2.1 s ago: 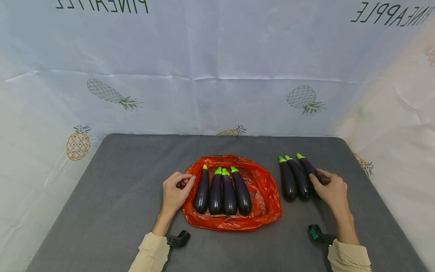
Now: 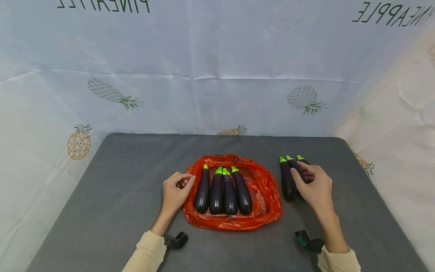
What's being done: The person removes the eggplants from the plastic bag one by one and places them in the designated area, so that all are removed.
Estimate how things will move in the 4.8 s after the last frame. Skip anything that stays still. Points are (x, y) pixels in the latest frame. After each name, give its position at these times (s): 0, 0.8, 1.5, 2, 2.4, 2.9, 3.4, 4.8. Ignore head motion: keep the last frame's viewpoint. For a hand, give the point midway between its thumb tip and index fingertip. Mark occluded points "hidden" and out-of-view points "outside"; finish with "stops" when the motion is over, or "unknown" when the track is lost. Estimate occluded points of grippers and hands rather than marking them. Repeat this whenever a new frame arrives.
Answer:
right hand: (297, 168) (263, 176) (249, 181) (244, 185) (242, 187) stops

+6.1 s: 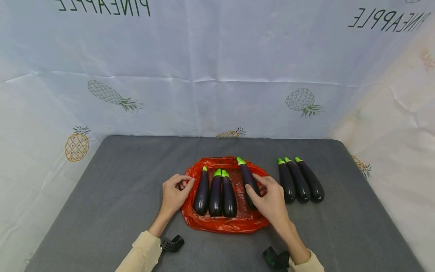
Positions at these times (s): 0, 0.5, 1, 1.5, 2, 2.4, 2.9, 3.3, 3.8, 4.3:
purple eggplant with green stem: (249, 183) (262, 176) (277, 170) (289, 167) (305, 164) (318, 164) (325, 167) (322, 171) (320, 176) (319, 177)
right hand: (250, 182) (263, 176) (280, 171) (293, 168) (311, 166) (325, 165) (331, 167) (330, 170) (327, 177) (326, 178)

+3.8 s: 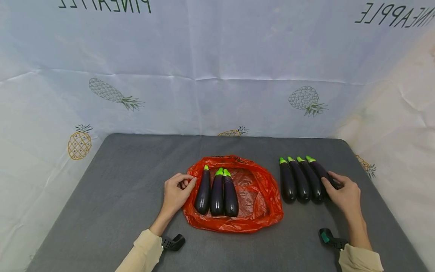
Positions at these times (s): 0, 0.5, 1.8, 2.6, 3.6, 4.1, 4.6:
right hand: (330, 177) (330, 178) (310, 167) (272, 174) (245, 180) (235, 185) (229, 190)

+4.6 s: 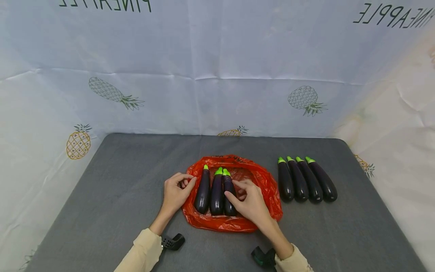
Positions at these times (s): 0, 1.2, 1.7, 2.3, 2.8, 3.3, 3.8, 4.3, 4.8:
purple eggplant with green stem: (230, 193) (230, 192) (232, 189) (236, 186) (241, 182) (252, 175) (271, 167) (287, 162) (311, 160)
right hand: (229, 189) (229, 190) (232, 186) (236, 182) (241, 179) (253, 172) (273, 165) (291, 161) (316, 160)

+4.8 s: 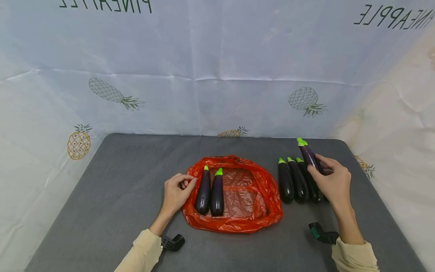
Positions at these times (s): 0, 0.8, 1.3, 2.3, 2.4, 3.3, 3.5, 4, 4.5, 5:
purple eggplant with green stem: (311, 161) (334, 168) (335, 173) (332, 177) stops
right hand: (316, 161) (341, 167) (343, 172) (339, 175) (339, 175) (341, 174) (340, 172) (322, 166) (297, 165) (275, 168)

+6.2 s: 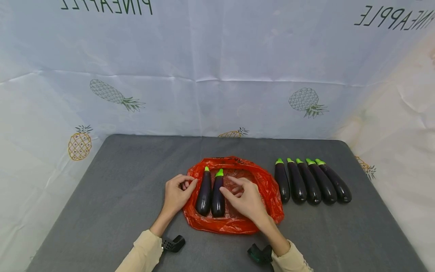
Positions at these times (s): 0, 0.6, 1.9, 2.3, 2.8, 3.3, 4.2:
purple eggplant with green stem: (218, 194) (217, 194) (237, 184) (242, 186) (250, 189) (262, 198) (291, 218)
right hand: (224, 185) (217, 190) (236, 184) (242, 185) (249, 189) (262, 198) (290, 220)

